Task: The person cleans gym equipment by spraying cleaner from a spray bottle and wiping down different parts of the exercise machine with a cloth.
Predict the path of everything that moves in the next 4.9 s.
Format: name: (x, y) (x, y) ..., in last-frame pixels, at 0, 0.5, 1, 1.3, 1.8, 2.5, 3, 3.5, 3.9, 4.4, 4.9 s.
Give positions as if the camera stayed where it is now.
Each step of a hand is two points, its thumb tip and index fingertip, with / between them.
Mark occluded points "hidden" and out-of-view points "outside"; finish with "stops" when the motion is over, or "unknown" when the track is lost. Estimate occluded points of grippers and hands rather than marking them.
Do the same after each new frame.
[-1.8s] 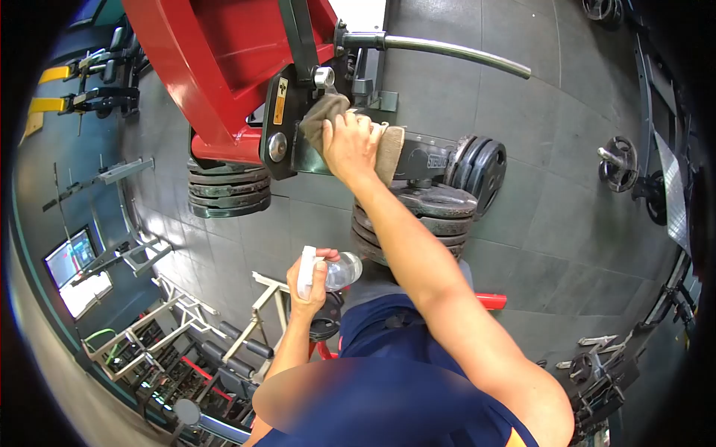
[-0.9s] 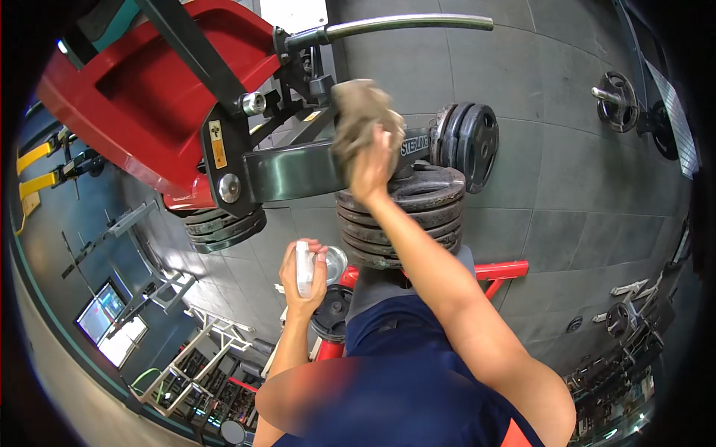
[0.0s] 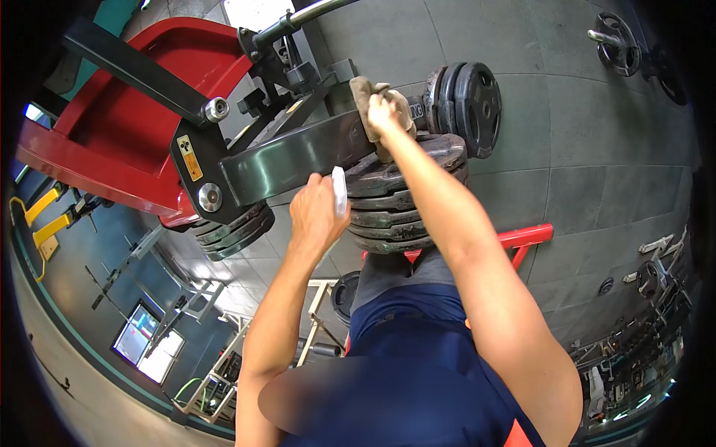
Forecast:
clear spray bottle with white trigger: (333, 215) (301, 298) (289, 282) (308, 266) (306, 276) (369, 168) (371, 181) (316, 265) (310, 271) (278, 310) (267, 326)
olive-brown cleaning cloth: (378, 114) (353, 120) (343, 131) (386, 102) (347, 130) (419, 99) (413, 99) (396, 110) (410, 106) (332, 109) (241, 170)
left hand: (340, 199)/(331, 191) (301, 285)/(301, 279) (288, 271)/(286, 264) (306, 257)/(306, 249) (306, 267)/(305, 258) (379, 150)/(370, 153) (385, 157)/(372, 156) (333, 256)/(330, 255) (323, 262)/(319, 258) (288, 300)/(287, 297) (270, 318)/(269, 313)
right hand: (363, 101)/(371, 98) (324, 102)/(365, 101) (318, 130)/(358, 128) (369, 74)/(400, 88) (316, 114)/(364, 119) (418, 86)/(410, 94) (417, 90)/(414, 98) (386, 100)/(402, 112) (403, 98)/(405, 111) (331, 110)/(343, 95) (247, 197)/(225, 180)

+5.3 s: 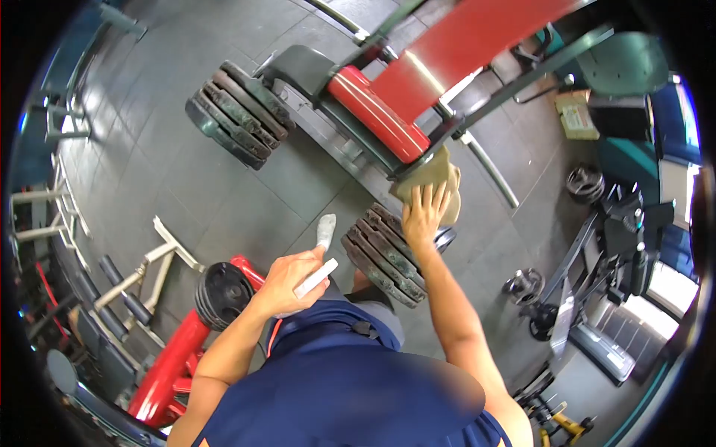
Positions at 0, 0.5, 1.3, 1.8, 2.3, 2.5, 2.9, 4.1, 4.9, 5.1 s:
clear spray bottle with white trigger: (311, 285) (287, 291) (295, 190) (339, 182) (252, 165) (216, 163) (196, 160) (194, 173) (198, 166) (196, 172)
olive-brown cleaning cloth: (431, 186) (417, 195) (433, 223) (453, 275) (353, 130) (350, 140) (342, 191) (333, 131) (380, 182) (366, 152)
left hand: (326, 287)/(321, 280) (296, 295)/(291, 288) (310, 175)/(303, 178) (366, 159)/(357, 163) (268, 166)/(264, 162) (232, 161)/(230, 159) (212, 158)/(212, 156) (214, 165)/(211, 163) (219, 157)/(215, 155) (216, 164)/(213, 161)
right hand: (407, 202)/(414, 186) (393, 218)/(387, 193) (475, 229)/(464, 215) (488, 289)/(482, 273) (313, 134)/(326, 112) (326, 133)/(336, 122) (368, 206)/(374, 190) (364, 121)/(370, 179) (355, 156)/(379, 157) (334, 128)/(350, 120)

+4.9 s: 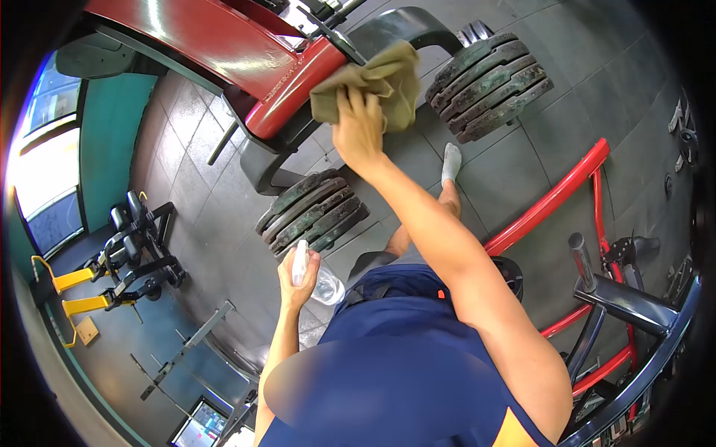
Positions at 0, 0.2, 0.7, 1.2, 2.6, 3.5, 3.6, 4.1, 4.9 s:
clear spray bottle with white trigger: (318, 278) (323, 281) (318, 275) (313, 279) (598, 75) hidden hidden hidden hidden
olive-brown cleaning cloth: (369, 89) (342, 102) (292, 158) (291, 186) (631, 43) hidden hidden hidden hidden
left hand: (316, 255)/(314, 258) (322, 259)/(320, 262) (311, 252)/(311, 254) (305, 256)/(305, 257) (607, 53)/(592, 39) unknown
right hand: (336, 115)/(339, 90) (311, 135)/(305, 119) (296, 136)/(291, 137) (307, 153)/(298, 157) unknown

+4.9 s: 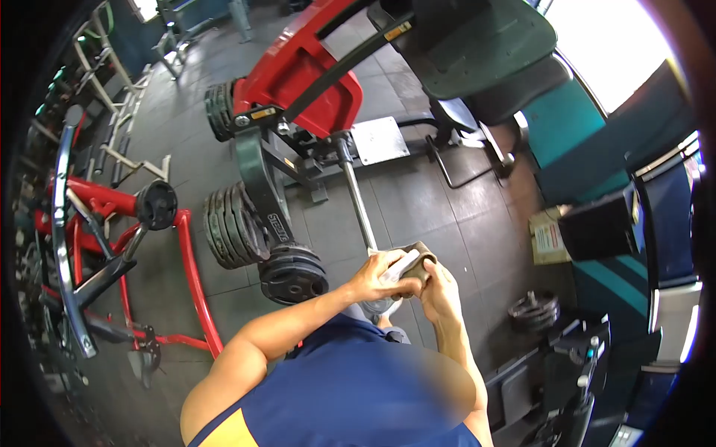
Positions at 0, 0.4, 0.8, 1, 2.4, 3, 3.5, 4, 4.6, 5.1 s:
clear spray bottle with white trigger: (387, 286) (408, 244) (361, 249) (315, 232) (231, 172) (278, 208) (281, 217) (320, 255) (311, 260) (321, 246)
olive-brown cleaning cloth: (414, 264) (419, 227) (372, 195) (358, 154) (213, 127) (236, 148) (236, 150) (281, 217) (254, 168) (347, 107)
left hand: (416, 284)/(413, 267) (426, 244)/(427, 229) (386, 249)/(381, 228) (327, 221)/(322, 209) (224, 141)/(225, 157) (267, 188)/(267, 193) (268, 198)/(272, 204) (317, 242)/(312, 245) (311, 253)/(308, 253) (319, 237)/(321, 239)
right hand: (429, 262)/(415, 256) (412, 232)/(403, 229) (384, 181)/(370, 175) (365, 140)/(348, 143) (238, 111)/(239, 110) (231, 151)/(230, 151) (234, 154)/(227, 151) (297, 225)/(289, 231) (267, 178)/(253, 175) (365, 82)/(362, 78)

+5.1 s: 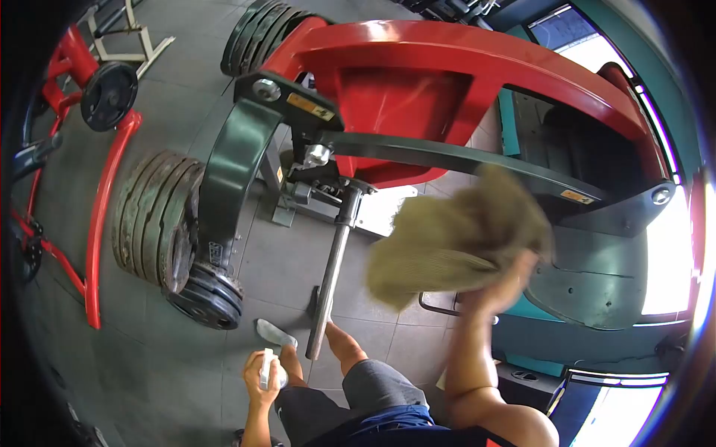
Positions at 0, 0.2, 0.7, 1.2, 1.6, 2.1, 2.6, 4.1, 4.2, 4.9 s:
clear spray bottle with white trigger: (272, 373) (295, 372) (345, 329) (364, 232) (358, 200) (373, 131) (364, 138) (327, 244) stops
olive-brown cleaning cloth: (459, 240) (540, 163) (361, 182) (415, 245) (388, 215) (386, 214) (414, 187) (418, 131) (446, 132) (341, 85)
left hand: (275, 360)/(275, 359) (298, 361)/(297, 359) (349, 317)/(344, 317) (372, 223)/(372, 216) (370, 195)/(371, 188) (377, 118)/(373, 121) (374, 133)/(370, 130) (332, 233)/(330, 232) (333, 233)/(333, 231) (334, 238)/(336, 228)
right hand: (527, 253)/(516, 224) (508, 171)/(519, 153) (347, 207)/(347, 186) (433, 237)/(423, 234) (421, 203)/(415, 198) (421, 206)/(416, 200) (393, 203)/(413, 188) (397, 152)/(413, 134) (419, 134)/(441, 122) (326, 88)/(343, 62)

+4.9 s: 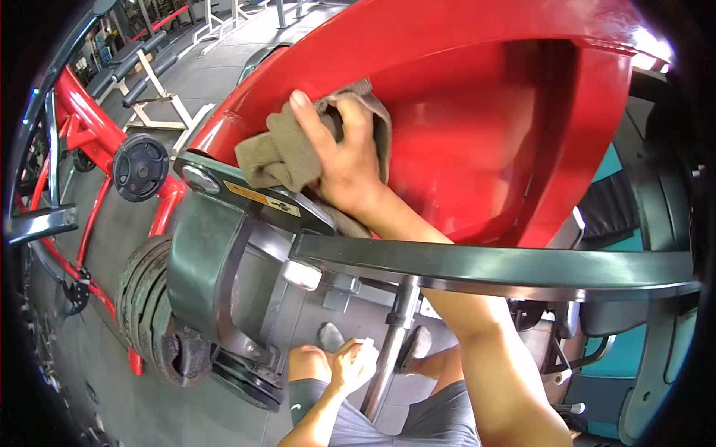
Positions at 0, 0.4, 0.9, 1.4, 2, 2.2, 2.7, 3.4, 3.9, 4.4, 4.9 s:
clear spray bottle with white trigger: (360, 362) (363, 359) (361, 365) (362, 368) (380, 372) (407, 368) (456, 378) (451, 392) (449, 389) (560, 443) (632, 222)
olive-brown cleaning cloth: (313, 145) (312, 141) (340, 164) (439, 261) (432, 152) (451, 201) (545, 263) (564, 197) (594, 134) (565, 137) (583, 127)
left hand: (373, 355)/(373, 346) (377, 354)/(377, 347) (375, 357)/(375, 350) (374, 359)/(372, 357) (386, 361)/(387, 350) (416, 355)/(412, 346) (468, 357)/(447, 343) (467, 378)/(448, 364) (459, 381)/(445, 368) (587, 414)/(578, 391) (669, 131)/(637, 108)
right hand: (302, 155)/(290, 103) (310, 149)/(303, 91) (334, 185)/(325, 140) (442, 259)/(452, 244) (432, 185)/(431, 153) (455, 253)/(453, 230) (508, 268)/(508, 247) (539, 231)/(548, 205) (555, 136)/(608, 78) (548, 161)/(545, 125) (616, 107)/(582, 76)

